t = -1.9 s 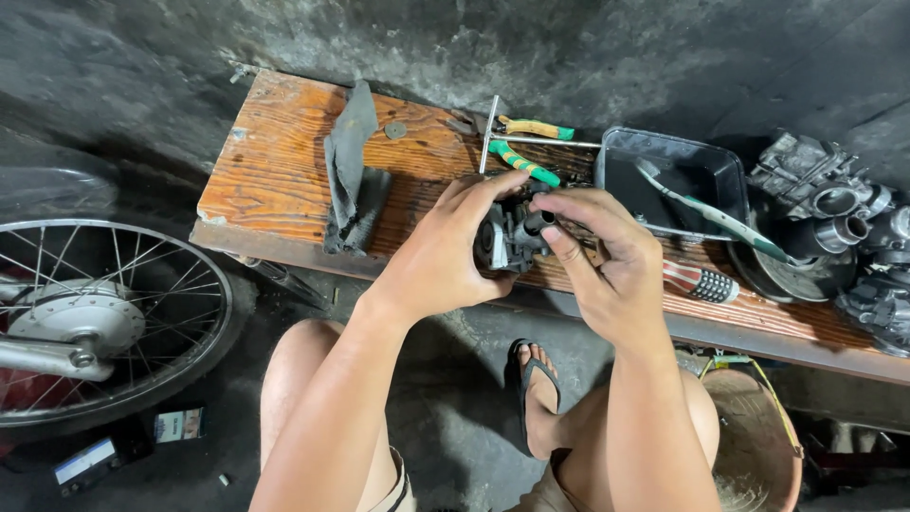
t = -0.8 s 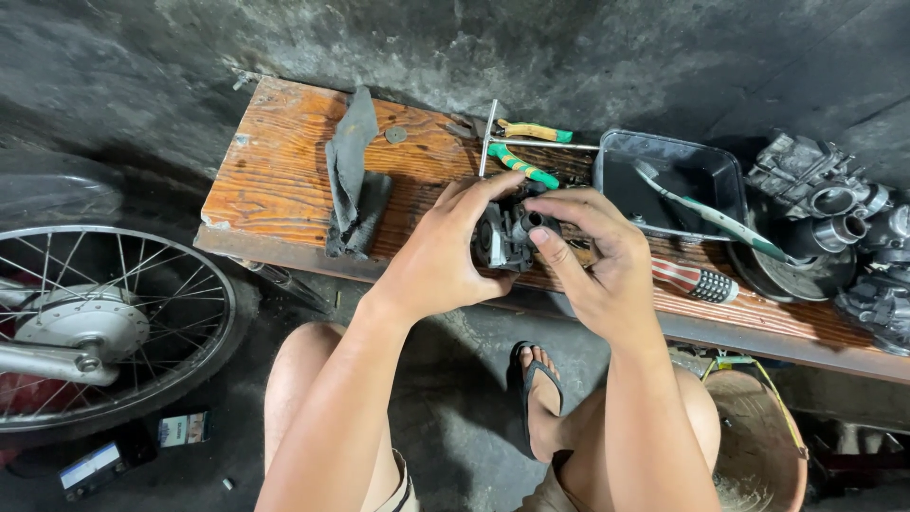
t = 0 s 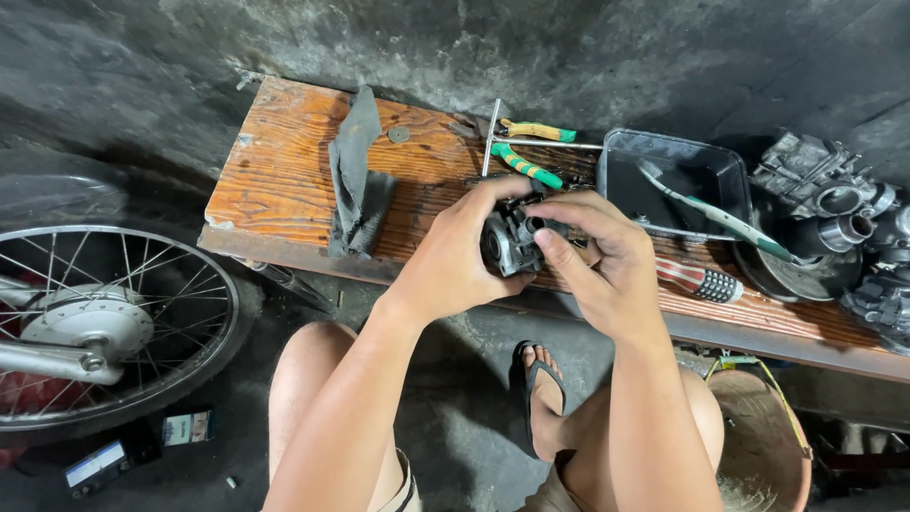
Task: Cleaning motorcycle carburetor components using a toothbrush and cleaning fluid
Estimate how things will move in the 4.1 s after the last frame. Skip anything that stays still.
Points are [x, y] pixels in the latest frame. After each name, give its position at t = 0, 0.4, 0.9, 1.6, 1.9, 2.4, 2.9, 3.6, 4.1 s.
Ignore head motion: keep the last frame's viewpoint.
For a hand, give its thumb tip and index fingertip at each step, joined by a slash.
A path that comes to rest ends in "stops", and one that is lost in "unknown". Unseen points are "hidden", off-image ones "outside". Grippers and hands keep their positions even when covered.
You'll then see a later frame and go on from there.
small cylindrical metal throttle slide: [536, 225] [557, 221] [586, 215] hidden hidden hidden hidden hidden hidden
left hand: [530, 281]/[529, 183] [545, 271]/[527, 186] [532, 270]/[514, 170] [526, 271]/[520, 174] [528, 269]/[528, 175] stops
right hand: [540, 231]/[534, 213] [567, 227]/[557, 212] [593, 215]/[589, 195] [592, 229]/[589, 230] [597, 226]/[589, 236] [586, 228]/[590, 230] [660, 228]/[638, 198] [672, 250]/[632, 192] [586, 242]/[590, 221]

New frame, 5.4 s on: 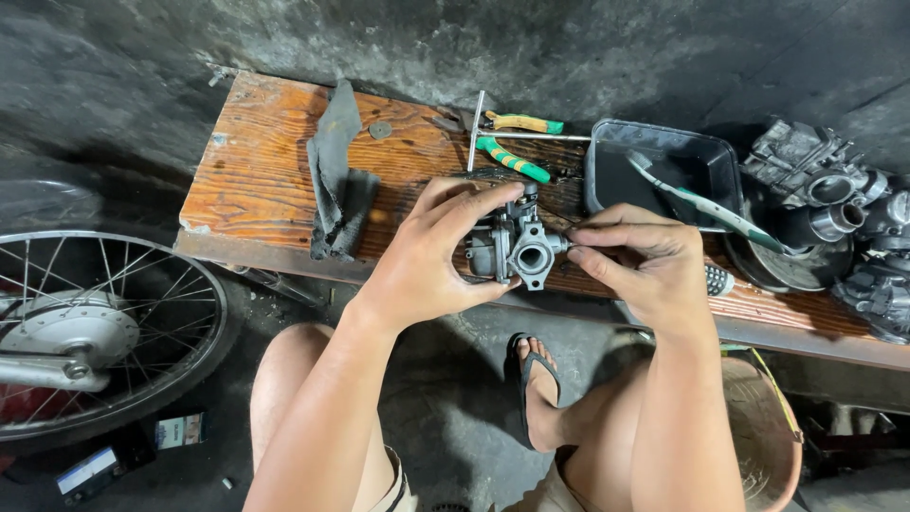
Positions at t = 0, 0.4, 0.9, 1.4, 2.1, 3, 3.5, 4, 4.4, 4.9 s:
grey metal carburetor body: [512, 243] [509, 241] [512, 238] [502, 236] [508, 206] [387, 140] [507, 212] [504, 214] [534, 209] [534, 209]
green and white toothbrush: [707, 206] [707, 206] [707, 206] [707, 206] [707, 206] [707, 206] [707, 206] [707, 198] [714, 178] [729, 204]
left hand: [506, 279]/[520, 186] [503, 276]/[514, 180] [505, 276]/[516, 178] [499, 270]/[506, 178] [516, 260]/[467, 141] [375, 175]/[384, 119] [520, 253]/[493, 154] [498, 259]/[504, 158] [536, 266]/[523, 151] [605, 189]/[605, 202]
right hand: [569, 248]/[578, 236] [563, 247]/[574, 239] [571, 251]/[561, 245] [569, 276]/[545, 238] [667, 197]/[622, 191] [743, 161]/[726, 153] [738, 193]/[733, 180] [694, 208]/[696, 178] [728, 187]/[714, 173] [734, 228]/[722, 202]

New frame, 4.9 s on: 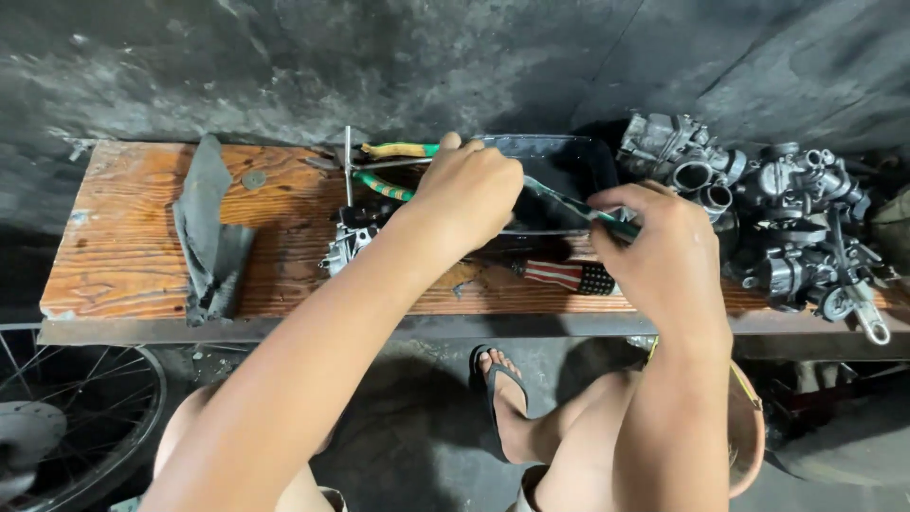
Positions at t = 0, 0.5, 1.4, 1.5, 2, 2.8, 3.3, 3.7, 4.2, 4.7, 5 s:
green and white toothbrush: [583, 209] [590, 206] [576, 200] [587, 189] [583, 200] [603, 199] [575, 217] [580, 190] [585, 199] [588, 200] [614, 190]
left hand: [486, 205]/[485, 218] [504, 216]/[527, 215] [512, 197]/[518, 176] [511, 194]/[514, 170] [529, 179]/[529, 147] [535, 185]/[518, 139] [530, 183]/[528, 149] [528, 185]/[534, 145] [520, 184]/[516, 137] stops
right hand: [604, 228]/[590, 204] [600, 220]/[604, 198] [587, 211]/[586, 204] [599, 206]/[597, 197] [600, 215]/[589, 199] [621, 216]/[612, 204] [578, 223]/[578, 211] [591, 201]/[587, 192] [593, 204]/[597, 200] [596, 208]/[598, 204] [623, 198]/[626, 198]

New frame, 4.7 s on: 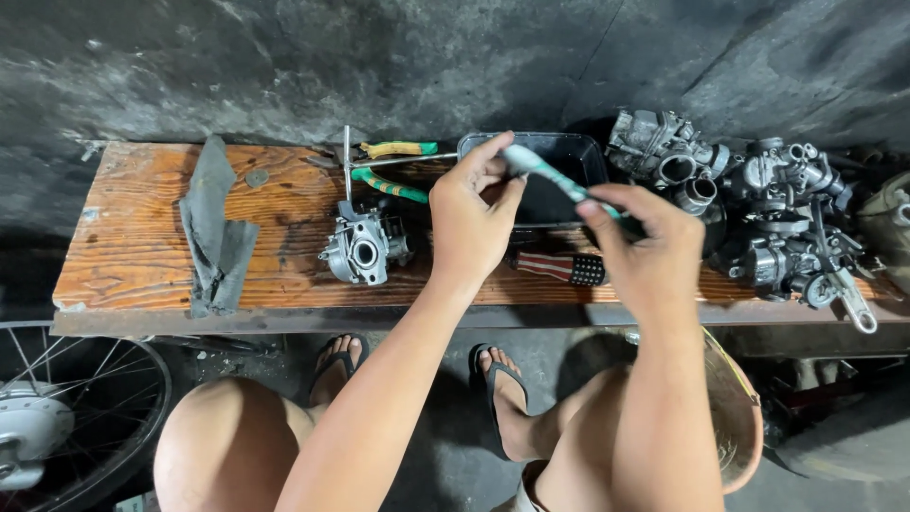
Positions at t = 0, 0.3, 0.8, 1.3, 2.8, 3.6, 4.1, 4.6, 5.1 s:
green and white toothbrush: [574, 191] [599, 181] [567, 203] [593, 187] [579, 192] [606, 182] [599, 182] [593, 195] [590, 199]
small cylindrical metal throttle slide: [515, 169] [515, 164] [513, 169] [520, 166] [519, 173] [521, 170] [523, 169] [520, 175] [524, 187]
left hand: [516, 182]/[511, 136] [513, 180]/[509, 137] [526, 178]/[522, 151] [532, 176]/[510, 142] [529, 176]/[506, 149] [535, 181]/[520, 144] [533, 180]/[521, 154] [527, 179]/[513, 144] [536, 192]/[528, 154]
right hand: [584, 199]/[586, 195] [610, 189]/[614, 190] [578, 211]/[588, 206] [606, 193]/[614, 197] [584, 200]/[597, 197] [611, 193]/[626, 188] [606, 190]/[616, 191] [590, 199]/[607, 198] [596, 205]/[604, 199]

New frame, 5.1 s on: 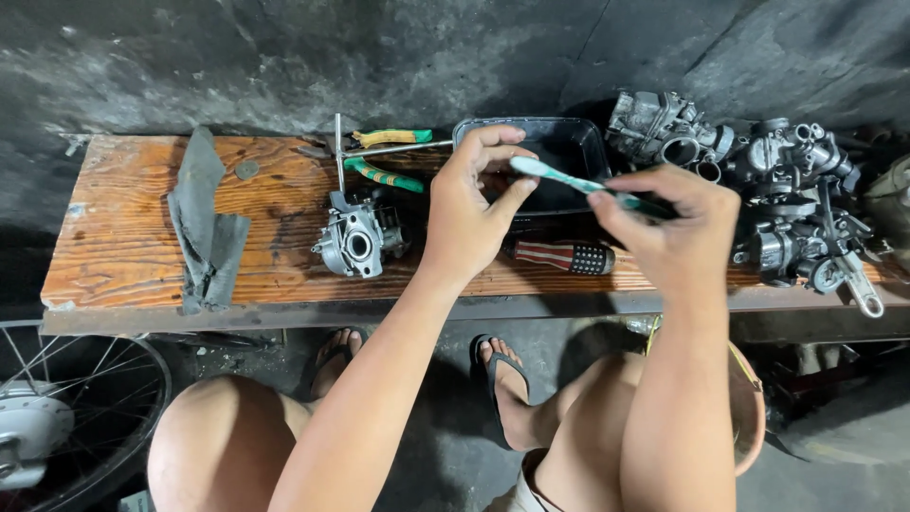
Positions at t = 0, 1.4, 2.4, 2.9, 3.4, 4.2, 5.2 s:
small cylindrical metal throttle slide: [522, 175] [525, 176] [525, 178] [523, 170] [523, 168] [530, 152] hidden
left hand: [534, 180]/[525, 140] [535, 185]/[525, 132] [531, 186]/[527, 136] [530, 185]/[521, 132] [528, 183]/[522, 138] [537, 161]/[536, 128] [515, 194]/[522, 190]
right hand: [596, 192]/[604, 186] [609, 194]/[618, 190] [595, 195]/[607, 194] [608, 186]/[619, 186] [603, 187]/[611, 183] [561, 178]/[559, 153] [600, 151]/[596, 141]

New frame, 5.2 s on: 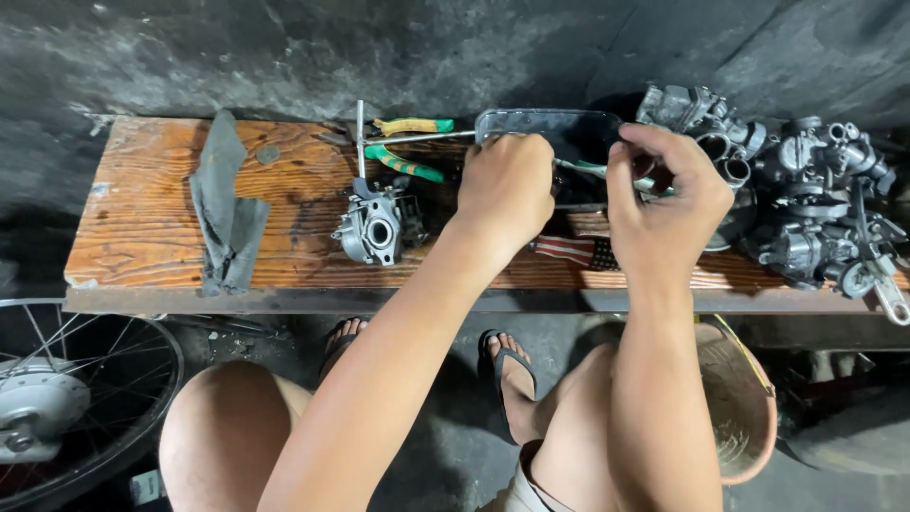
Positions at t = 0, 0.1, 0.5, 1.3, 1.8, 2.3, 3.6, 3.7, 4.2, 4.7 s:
small cylindrical metal throttle slide: hidden hidden hidden [566, 158] [531, 157] [493, 156] [301, 191] [296, 189] [276, 181] [217, 174]
grey sandpaper sheet: [225, 206] [225, 206] [225, 206] [225, 206] [225, 206] [225, 206] [257, 226] [258, 227] [224, 249] [217, 269]
left hand: [534, 186]/[541, 183] [531, 183]/[537, 182] [534, 176]/[537, 169] [560, 132]/[558, 134] [562, 126]/[554, 122] [428, 103]/[437, 83] [286, 207]/[275, 186] [283, 205]/[272, 192] [182, 175]/[200, 138] [215, 190]/[222, 179]
right hand: [626, 143]/[623, 132] [629, 146]/[623, 135] [627, 157]/[616, 146] [555, 169]/[565, 144] [513, 208]/[526, 199] [495, 168]/[506, 151] [312, 209]/[317, 186] [302, 214]/[309, 188] [277, 198]/[293, 163] [230, 196]/[240, 176]

